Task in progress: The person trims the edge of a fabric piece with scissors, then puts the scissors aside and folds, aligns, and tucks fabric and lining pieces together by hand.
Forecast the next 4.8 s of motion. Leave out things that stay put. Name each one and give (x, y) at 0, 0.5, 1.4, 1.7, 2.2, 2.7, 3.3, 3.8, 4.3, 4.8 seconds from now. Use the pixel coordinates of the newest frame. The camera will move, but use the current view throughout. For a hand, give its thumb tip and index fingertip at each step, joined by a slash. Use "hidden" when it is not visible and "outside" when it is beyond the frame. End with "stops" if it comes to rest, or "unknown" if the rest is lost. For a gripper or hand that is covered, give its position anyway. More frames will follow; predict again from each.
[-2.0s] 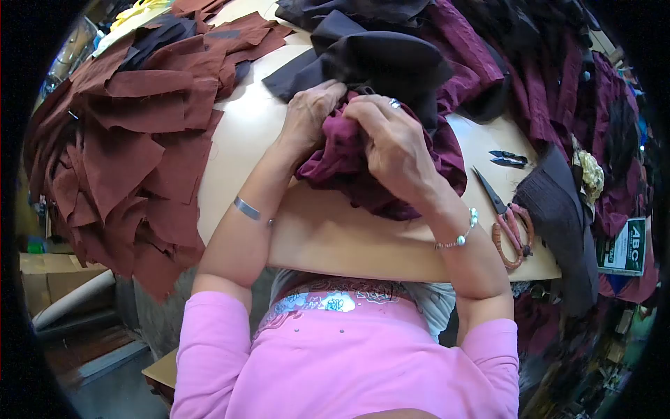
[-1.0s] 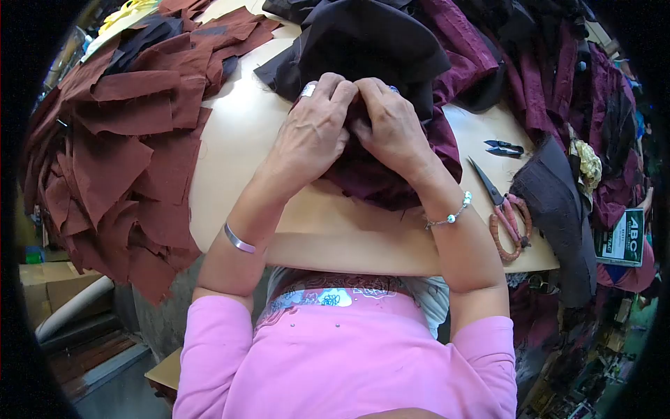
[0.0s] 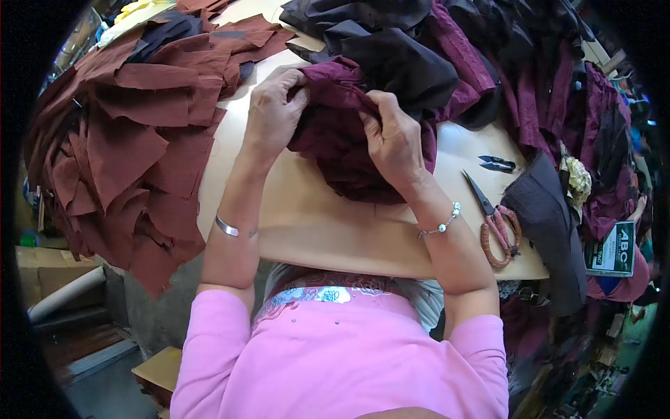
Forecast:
dark gray garment with maroon lining: (358, 107) (370, 108) (366, 98) (375, 96) (370, 97) (367, 99) (366, 101) (378, 101) (378, 104) (377, 110)
left hand: (306, 91)/(308, 78) (318, 92)/(332, 81) (345, 97)/(342, 78) (341, 112)/(344, 95) (333, 107)/(338, 96) (341, 110)/(351, 103) (332, 120)/(344, 112) (343, 116)/(362, 107) (338, 128)/(358, 124) (345, 122)/(355, 110)
right hand: (361, 115)/(366, 96) (384, 85)/(388, 94) (362, 118)/(369, 92) (363, 131)/(355, 121) (365, 128)/(352, 119) (372, 125)/(364, 116) (361, 134)/(351, 127) (377, 134)/(372, 124) (374, 135)/(369, 128) (371, 141)/(359, 129)

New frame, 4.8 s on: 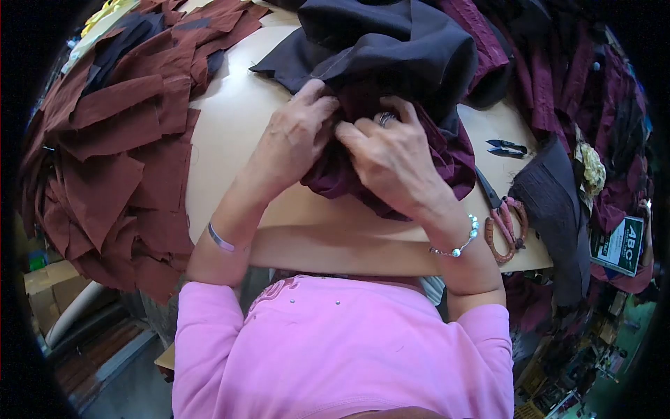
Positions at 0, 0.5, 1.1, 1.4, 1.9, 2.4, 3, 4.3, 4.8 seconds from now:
dark gray garment with maroon lining: (364, 103) (366, 102) (365, 111) (365, 120) (368, 119) (383, 107) (378, 95) (369, 97) (383, 91)
left hand: (327, 120)/(338, 105) (319, 109)/(332, 95) (322, 131)/(321, 124) (313, 130)/(324, 121) (316, 122)/(317, 118) (315, 112)/(310, 107) (332, 123)/(328, 116) (323, 101)/(328, 83) (338, 112)/(343, 102)
right hand: (359, 142)/(344, 129) (351, 139)/(344, 127) (346, 158)/(342, 156) (373, 110)/(378, 94) (374, 104)/(383, 96) (407, 81)/(404, 76) (360, 130)/(351, 127) (355, 121)/(366, 125) (364, 110)/(373, 115)

